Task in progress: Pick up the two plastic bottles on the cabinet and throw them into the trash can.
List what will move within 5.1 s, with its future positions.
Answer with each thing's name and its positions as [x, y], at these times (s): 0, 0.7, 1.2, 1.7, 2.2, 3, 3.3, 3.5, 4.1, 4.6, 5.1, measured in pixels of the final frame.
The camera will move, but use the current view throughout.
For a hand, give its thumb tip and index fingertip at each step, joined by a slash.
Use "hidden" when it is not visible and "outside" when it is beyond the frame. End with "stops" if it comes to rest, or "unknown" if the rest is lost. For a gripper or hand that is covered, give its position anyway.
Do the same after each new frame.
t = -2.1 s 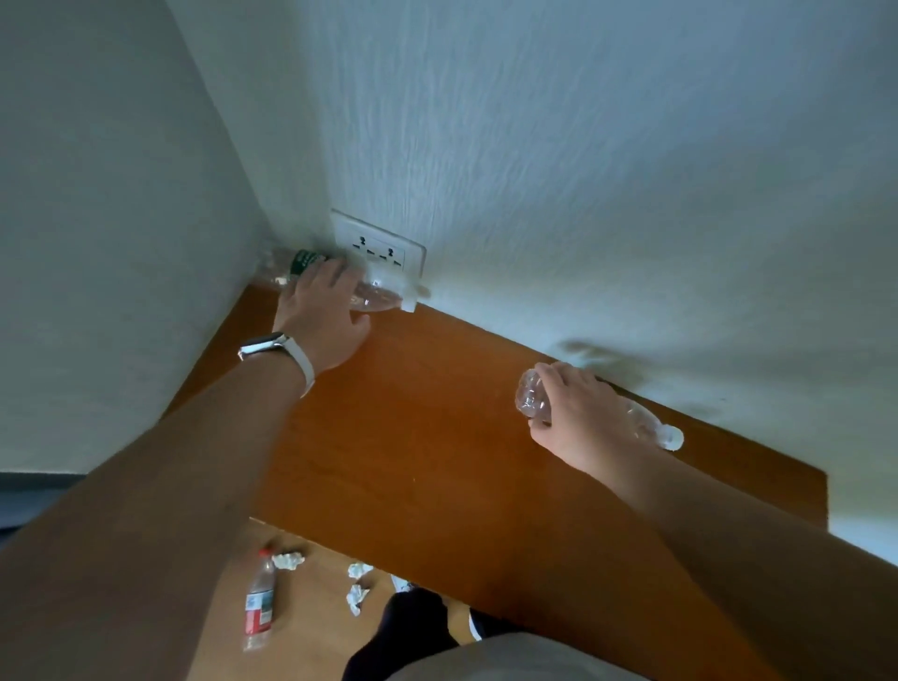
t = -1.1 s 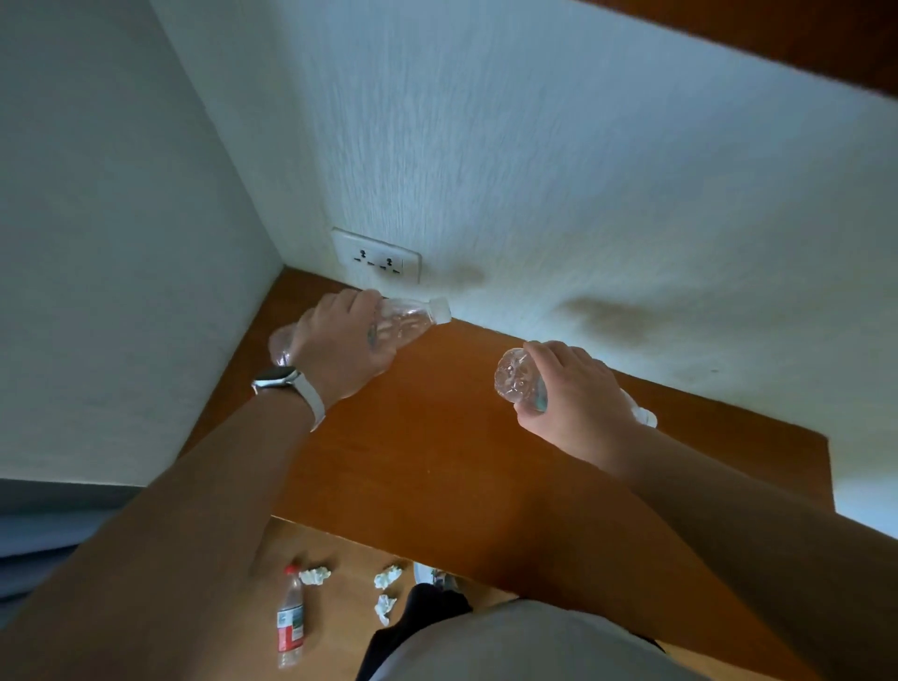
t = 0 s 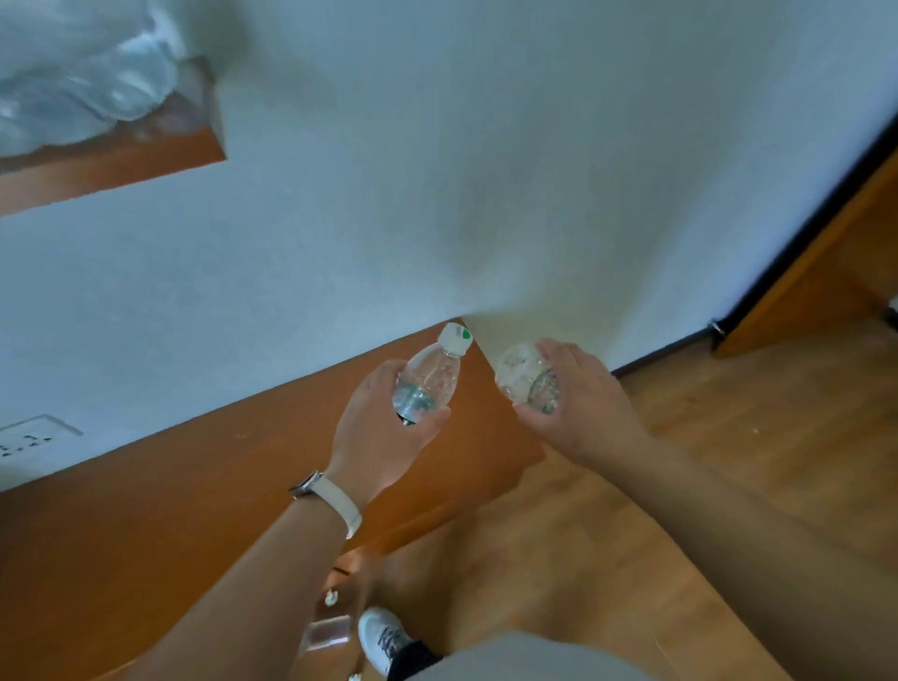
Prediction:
clear plastic bottle with green label: [413, 399] [886, 424] outside outside outside outside outside outside outside outside outside
clear plastic bottle with green label: [544, 388] outside outside outside outside outside outside outside outside outside outside
left hand: [449, 409]/[413, 366] outside/[867, 381] outside outside outside outside outside outside outside outside outside
right hand: [515, 400]/[536, 340] outside outside outside outside outside outside outside outside outside outside

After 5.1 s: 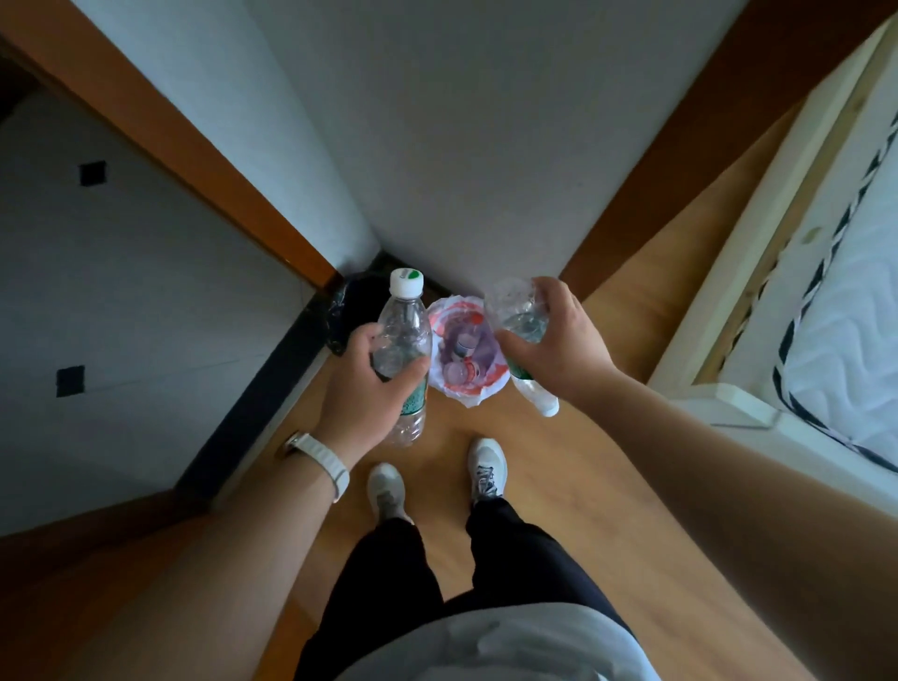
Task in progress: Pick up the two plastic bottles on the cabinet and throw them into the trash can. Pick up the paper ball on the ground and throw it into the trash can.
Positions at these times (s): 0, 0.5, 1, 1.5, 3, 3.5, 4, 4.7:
clear plastic bottle with green label: [401, 362] [425, 321] [439, 332] [452, 327] hidden hidden hidden hidden
clear plastic bottle with green label: [523, 340] [487, 325] [480, 332] [480, 332] hidden hidden hidden hidden
left hand: [425, 360]/[391, 328] [441, 324]/[423, 306] [448, 341]/[433, 321] [438, 347]/[436, 327] [848, 574]/[892, 509] outside outside unknown
right hand: [492, 330]/[531, 280] [470, 318]/[500, 288] [472, 329]/[496, 314] [478, 342]/[495, 325] outside outside unknown

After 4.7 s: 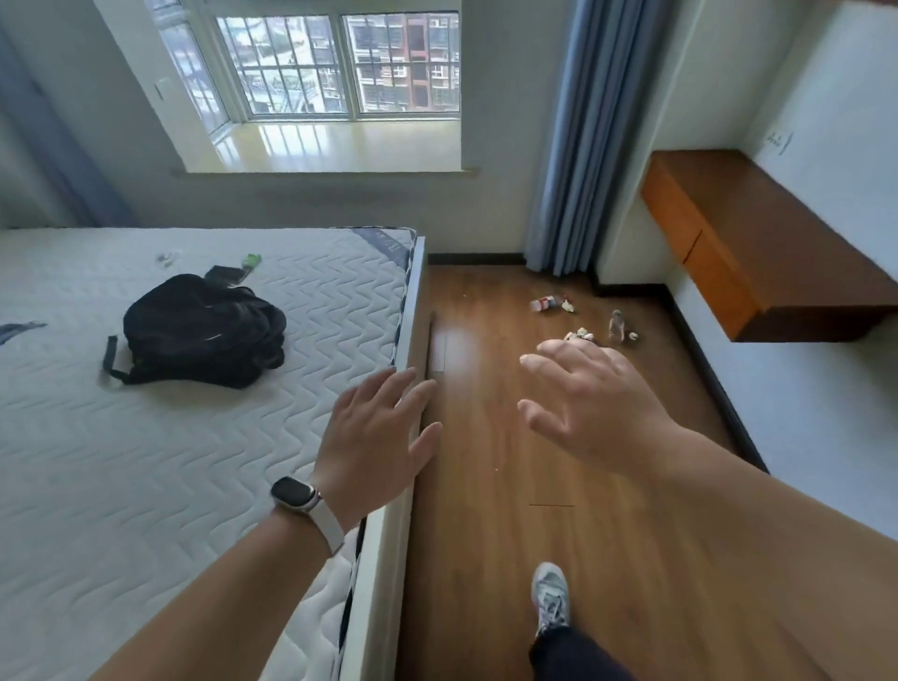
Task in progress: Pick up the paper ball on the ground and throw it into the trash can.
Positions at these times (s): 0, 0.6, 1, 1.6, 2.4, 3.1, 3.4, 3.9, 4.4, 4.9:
left hand: [433, 427]/[425, 391] [563, 266]/[552, 249] [611, 237]/[603, 224] [582, 189]/[581, 177] [591, 164]/[592, 158] [626, 165]/[625, 158] [616, 188]/[615, 181] [587, 266]/[586, 263] [574, 326]/[572, 322] [572, 335]/[573, 335]
right hand: [526, 403]/[531, 364] [634, 256]/[631, 250] [685, 243]/[686, 241] [641, 184]/[649, 183] [630, 167]/[636, 168] [651, 167]/[651, 167] [640, 184]/[642, 189] [605, 269]/[607, 269] [590, 328]/[590, 324] [590, 333]/[588, 332]

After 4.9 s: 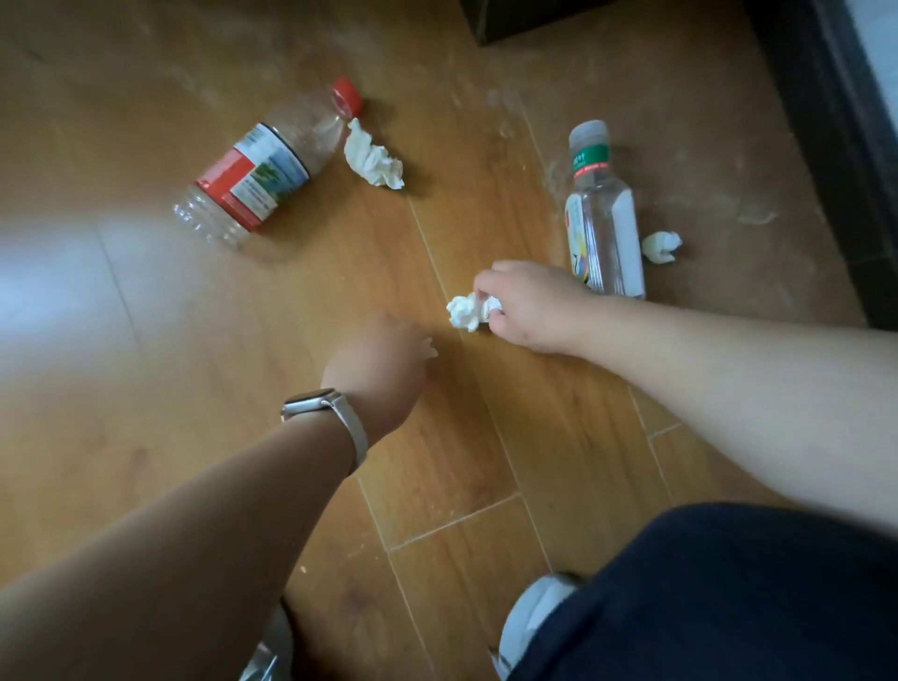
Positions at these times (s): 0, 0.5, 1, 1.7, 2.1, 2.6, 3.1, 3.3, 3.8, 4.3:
small crumpled white paper ball: [425, 348] [286, 350] hidden hidden hidden hidden hidden hidden hidden hidden
crumpled white paper ball: [473, 310] [487, 254] hidden hidden hidden hidden hidden hidden hidden hidden
left hand: [420, 353]/[424, 337] [265, 362]/[286, 319] unknown
right hand: [494, 308]/[481, 295] [541, 271]/[507, 250] unknown

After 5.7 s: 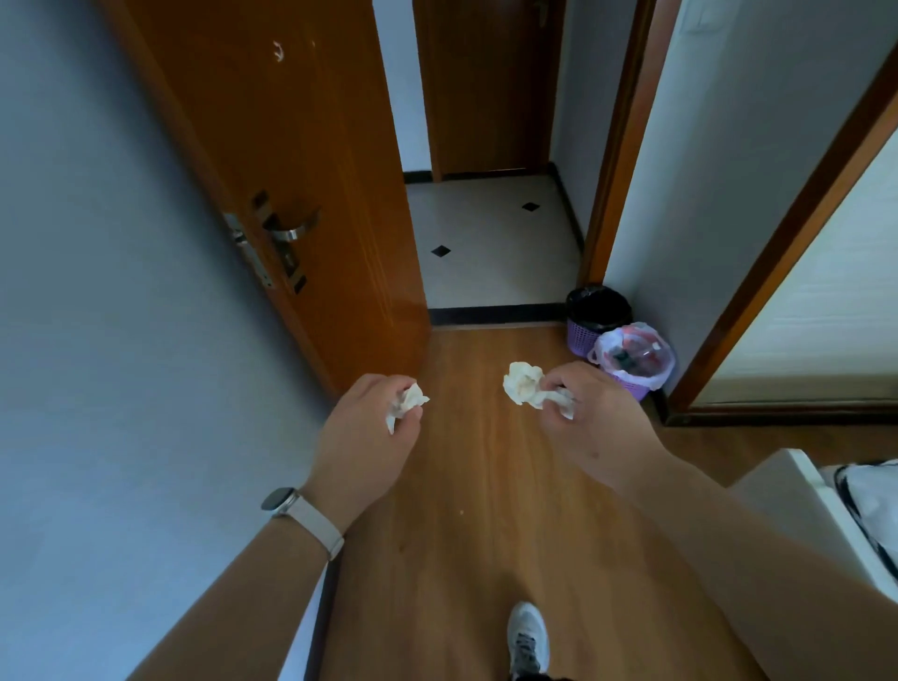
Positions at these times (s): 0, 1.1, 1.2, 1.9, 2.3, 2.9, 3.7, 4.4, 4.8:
small crumpled white paper ball: [407, 403] [479, 192] [475, 188] [528, 164] [581, 162] [601, 191] [585, 288] [606, 257] hidden
crumpled white paper ball: [532, 386] [533, 198] [530, 189] [571, 173] [619, 171] [631, 196] [597, 288] [608, 259] hidden
left hand: [419, 407]/[413, 383] [483, 195]/[486, 185] [478, 191]/[483, 181] [531, 167]/[535, 161] [583, 164]/[587, 161] [600, 191]/[606, 191] [584, 289]/[588, 289] [603, 257]/[613, 256] [627, 212]/[639, 214]
right hand: [548, 403]/[543, 391] [539, 204]/[540, 198] [535, 195]/[537, 191] [574, 184]/[575, 179] [624, 177]/[625, 176] [632, 205]/[635, 205] [597, 295]/[601, 296] [616, 260]/[624, 268] [634, 216]/[644, 223]

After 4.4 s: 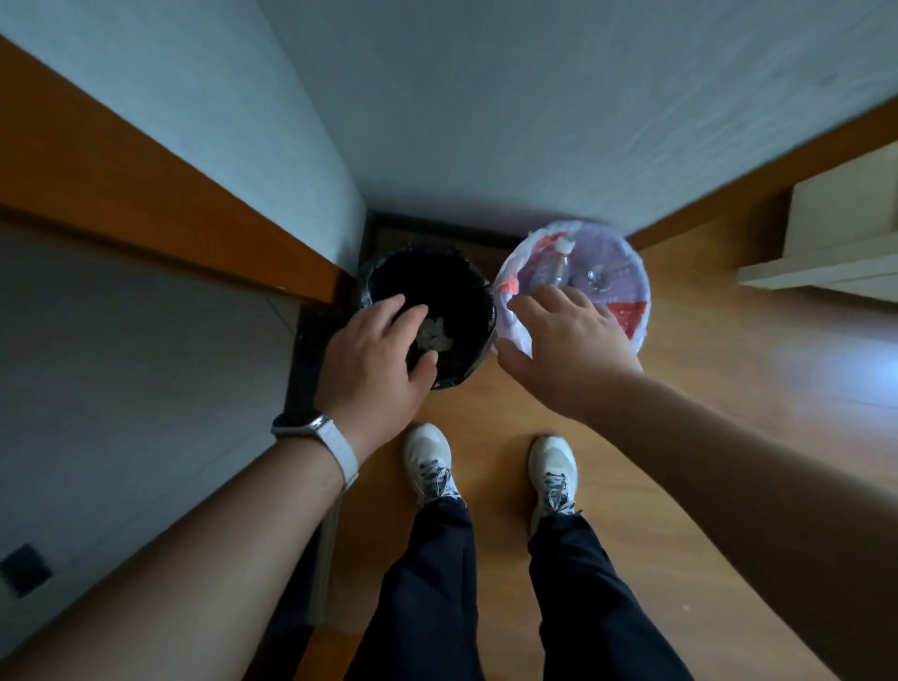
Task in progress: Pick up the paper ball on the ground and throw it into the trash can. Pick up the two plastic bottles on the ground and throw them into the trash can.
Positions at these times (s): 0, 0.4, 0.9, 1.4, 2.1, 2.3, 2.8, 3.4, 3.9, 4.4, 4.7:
left hand: [430, 352]/[418, 306] [594, 375]/[577, 274] unknown
right hand: [497, 337]/[511, 308] [784, 419]/[792, 342] unknown

